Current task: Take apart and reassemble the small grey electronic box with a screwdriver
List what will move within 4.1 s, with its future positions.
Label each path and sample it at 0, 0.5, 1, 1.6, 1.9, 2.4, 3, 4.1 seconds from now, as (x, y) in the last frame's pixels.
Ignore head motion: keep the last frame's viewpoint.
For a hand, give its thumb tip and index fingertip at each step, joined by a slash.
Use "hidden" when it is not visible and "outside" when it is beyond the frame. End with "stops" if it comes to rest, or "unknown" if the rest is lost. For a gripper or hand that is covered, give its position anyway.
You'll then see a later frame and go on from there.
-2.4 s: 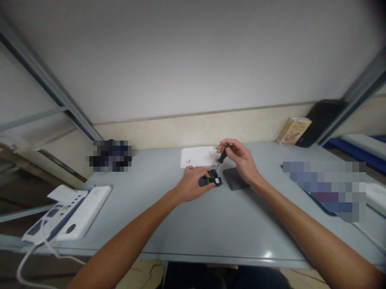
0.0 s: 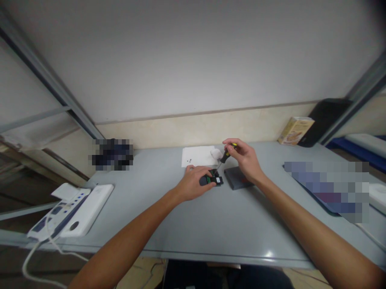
right hand: (226, 146)/(223, 144) (226, 146)/(223, 143) (226, 147)/(222, 144) (224, 149)/(223, 147) (225, 148)/(222, 145) (225, 148)/(222, 148) (225, 148)/(222, 145) (220, 152)/(220, 143)

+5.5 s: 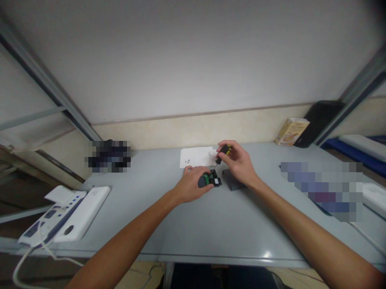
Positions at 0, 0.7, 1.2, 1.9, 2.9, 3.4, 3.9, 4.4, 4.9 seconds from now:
right hand: (218, 154)/(219, 146) (219, 153)/(220, 146) (219, 153)/(220, 146) (226, 146)/(226, 145) (223, 149)/(222, 151) stops

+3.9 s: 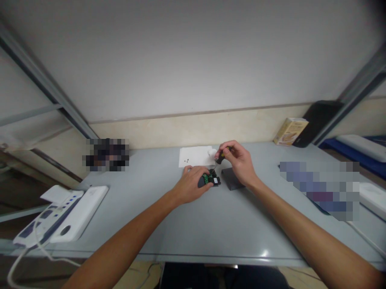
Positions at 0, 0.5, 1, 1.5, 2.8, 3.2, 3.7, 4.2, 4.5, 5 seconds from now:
black and yellow screwdriver: (221, 158) (221, 157) (221, 159) (221, 159) (227, 154) (229, 154) (229, 154) (226, 153) stops
left hand: (212, 184)/(211, 176) (211, 184)/(211, 175) (211, 184)/(210, 176) (211, 183)/(211, 176) (205, 155)/(205, 157) (206, 154)/(206, 157) (205, 154)/(205, 157) (214, 182)/(214, 172) (212, 185)/(213, 171) (213, 186)/(213, 171)
right hand: (222, 148)/(221, 150) (223, 147)/(223, 148) (223, 147)/(222, 149) (223, 148)/(222, 149) (232, 142)/(232, 143) (233, 141)/(232, 142) (233, 141)/(233, 141) (230, 141)/(230, 139) stops

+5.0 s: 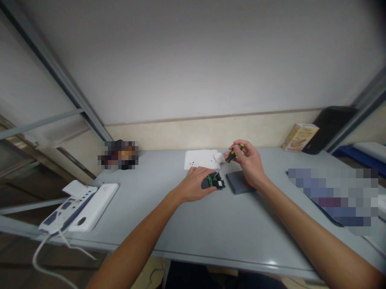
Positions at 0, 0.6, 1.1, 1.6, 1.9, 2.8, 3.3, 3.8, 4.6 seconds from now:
small grey electronic box with green circuit board: (212, 181) (212, 181) (210, 181) (210, 187) (215, 191) stops
left hand: (217, 189)/(217, 174) (216, 188)/(216, 173) (207, 190)/(208, 174) (203, 179)/(211, 173) (209, 180)/(215, 174) (212, 181)/(218, 178) (212, 182)/(217, 180) stops
right hand: (234, 146)/(234, 143) (233, 146)/(235, 141) (236, 144)/(238, 143) (236, 144)/(234, 141) (230, 150)/(236, 143) (223, 156)/(227, 150) (224, 155)/(228, 149) (223, 156)/(224, 153) (226, 154)/(221, 153)

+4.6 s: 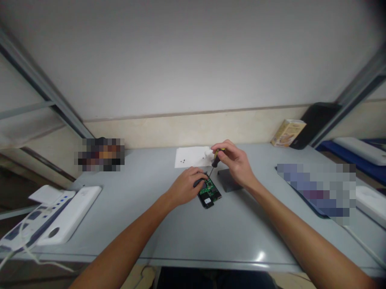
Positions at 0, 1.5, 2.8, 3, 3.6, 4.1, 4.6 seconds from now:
left hand: (204, 181)/(210, 180) (195, 178)/(206, 178) stops

